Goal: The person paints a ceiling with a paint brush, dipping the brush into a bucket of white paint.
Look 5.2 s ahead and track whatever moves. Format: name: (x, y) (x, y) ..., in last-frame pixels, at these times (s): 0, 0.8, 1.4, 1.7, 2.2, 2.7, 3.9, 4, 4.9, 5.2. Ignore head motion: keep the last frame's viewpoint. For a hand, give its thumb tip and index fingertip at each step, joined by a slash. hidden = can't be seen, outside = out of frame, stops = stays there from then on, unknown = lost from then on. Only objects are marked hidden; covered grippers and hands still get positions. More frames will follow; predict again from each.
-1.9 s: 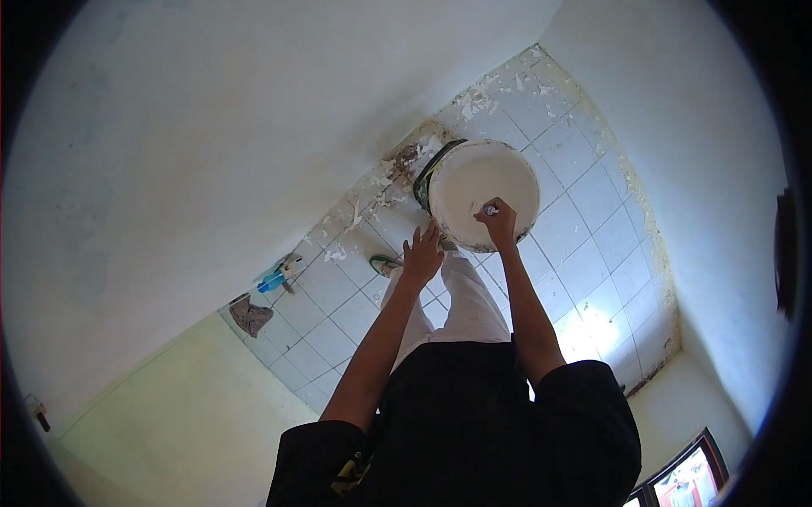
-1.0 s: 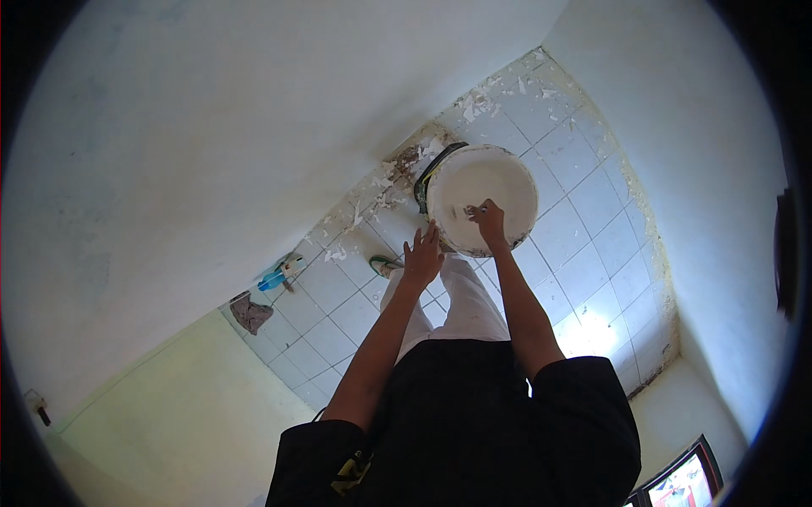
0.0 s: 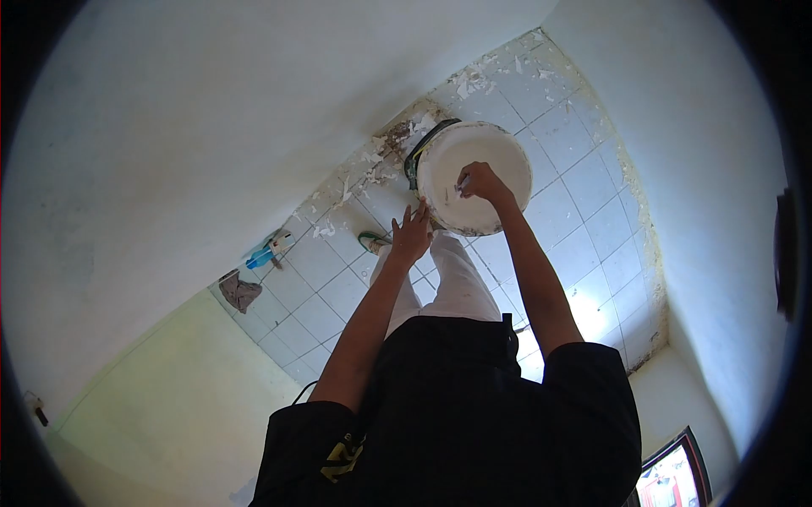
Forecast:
paint brush with blue patterned handle: (459, 189) (473, 198) (467, 190) (479, 194) (472, 201) (462, 195) (455, 118) (411, 105) (104, 307) (84, 311)
right hand: (461, 189)/(461, 186) (478, 194)/(480, 199) (471, 188)/(469, 188) (483, 195)/(482, 195) (479, 204)/(479, 198) (465, 195)/(471, 194) (493, 149)/(485, 127) (454, 127)/(444, 107) (117, 311)/(108, 316) (97, 314)/(92, 328)

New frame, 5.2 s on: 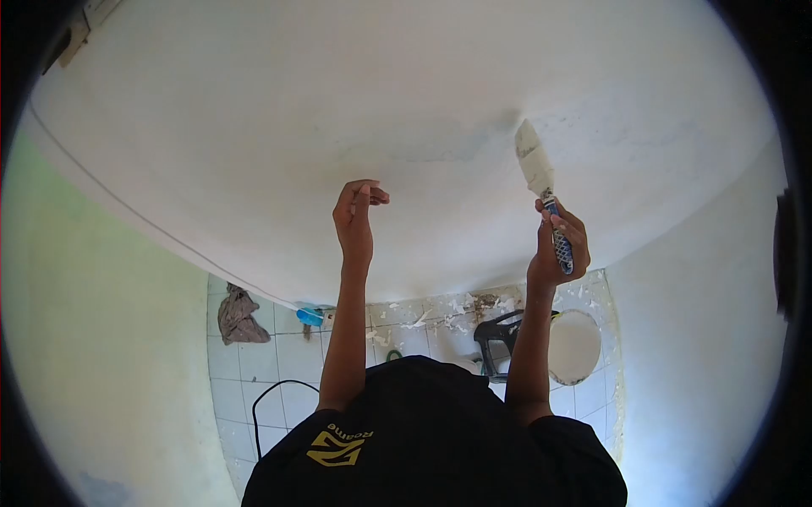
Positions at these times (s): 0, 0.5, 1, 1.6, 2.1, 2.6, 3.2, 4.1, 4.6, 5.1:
paint brush with blue patterned handle: (547, 196) (434, 206) (578, 177) (509, 191) (527, 193) (481, 214) (419, 212) (415, 208) (386, 212) (557, 206)
left hand: (366, 187)/(378, 187) (353, 190)/(365, 190) (369, 193)/(377, 194) (373, 200)/(381, 201) (369, 206)/(380, 207) (368, 210)/(379, 212) (365, 209)/(375, 211) (352, 218)/(363, 218) (351, 224)/(360, 225) (364, 234)/(372, 236)
right hand: (546, 214)/(556, 216) (437, 227)/(443, 227) (576, 195)/(580, 194) (515, 211)/(519, 210) (524, 212)/(525, 209) (485, 231)/(487, 228) (428, 230)/(431, 224) (416, 231)/(419, 226) (377, 238)/(382, 233) (547, 220)/(552, 221)

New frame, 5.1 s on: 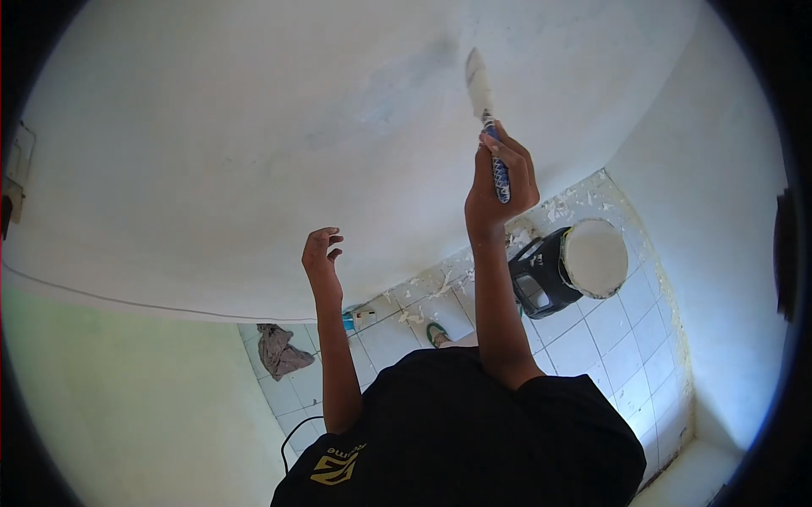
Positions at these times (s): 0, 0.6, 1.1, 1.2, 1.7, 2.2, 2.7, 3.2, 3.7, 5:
paint brush with blue patterned handle: (488, 122) (463, 89) (291, 170) (402, 102) (249, 234) (270, 215) (181, 209) (180, 183) (259, 225) (317, 215)
left hand: (324, 234)/(334, 231) (315, 231)/(327, 227) (317, 227)/(327, 224) (321, 230)/(332, 227) (305, 247)/(316, 243) (298, 253)/(309, 249) (294, 265)/(304, 260) (293, 276)/(304, 271) (285, 273)/(292, 265) (272, 276)/(279, 270)
right hand: (485, 142)/(489, 140) (467, 104)/(478, 104) (314, 194)/(309, 188) (418, 122)/(419, 117) (265, 263)/(261, 257) (297, 244)/(293, 245) (223, 239)/(218, 245) (227, 202)/(210, 205) (286, 257)/(277, 256) (343, 242)/(335, 239)

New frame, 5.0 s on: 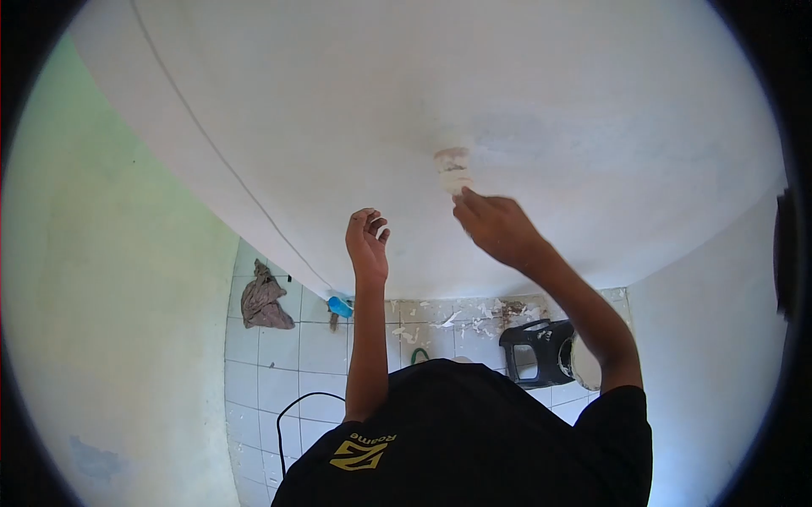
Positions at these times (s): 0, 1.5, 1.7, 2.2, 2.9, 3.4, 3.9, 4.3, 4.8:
paint brush with blue patterned handle: (458, 181) (512, 188) (575, 120) (543, 178) (564, 243) (627, 301) (622, 360) (605, 358) (612, 348)
left hand: (363, 215)/(371, 213) (404, 211)/(409, 211) (412, 217)/(416, 216) (407, 213)/(413, 213) (482, 226)/(486, 228) (586, 244)/(589, 247) (602, 324)/(601, 327) (582, 356)/(583, 339) (583, 351)/(586, 332)
right hand: (465, 215)/(462, 209) (523, 215)/(526, 217) (578, 153)/(587, 163) (554, 212)/(553, 207) (570, 256)/(576, 253) (640, 307)/(635, 305) (628, 365)/(628, 365) (607, 358)/(606, 357) (612, 351)/(612, 349)

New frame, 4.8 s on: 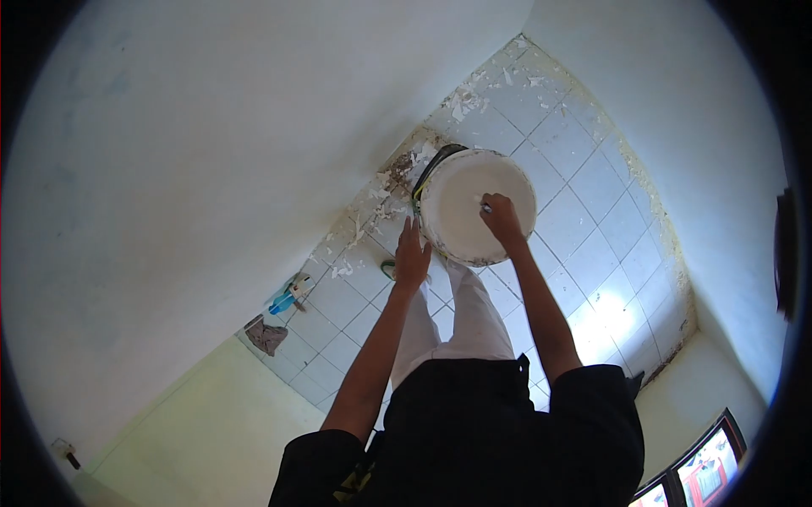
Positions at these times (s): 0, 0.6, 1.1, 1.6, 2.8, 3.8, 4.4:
paint brush with blue patterned handle: (483, 204) (474, 183) (461, 198) (462, 209) (485, 197) (480, 205) (462, 213)
left hand: (431, 245)/(418, 219) (427, 227)/(415, 210) stops
right hand: (485, 209)/(484, 205) (473, 192)/(472, 187) (461, 207)/(457, 202) (466, 214)/(461, 212) (485, 204)/(484, 200) (480, 214)/(480, 208) (459, 216)/(459, 212)

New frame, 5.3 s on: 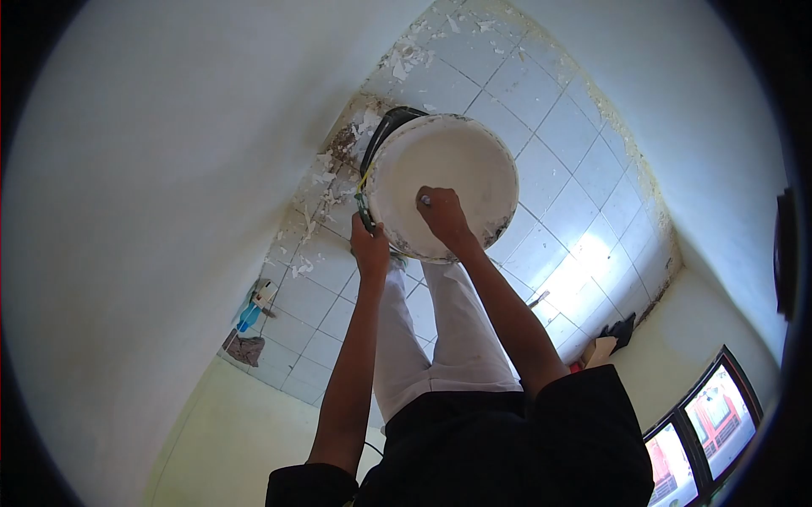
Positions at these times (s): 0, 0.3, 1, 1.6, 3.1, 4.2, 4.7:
paint brush with blue patterned handle: (424, 199) (451, 183) (435, 195) (453, 202) (446, 208) (448, 226) (429, 219)
left hand: (381, 224)/(368, 214) (366, 199)/(347, 185) (370, 203)/(360, 181) stops
right hand: (425, 204)/(427, 201) (451, 181)/(455, 180) (433, 195)/(437, 193) (453, 191)/(456, 197) (446, 213)/(448, 207) (461, 215)/(458, 220) (432, 209)/(433, 210)

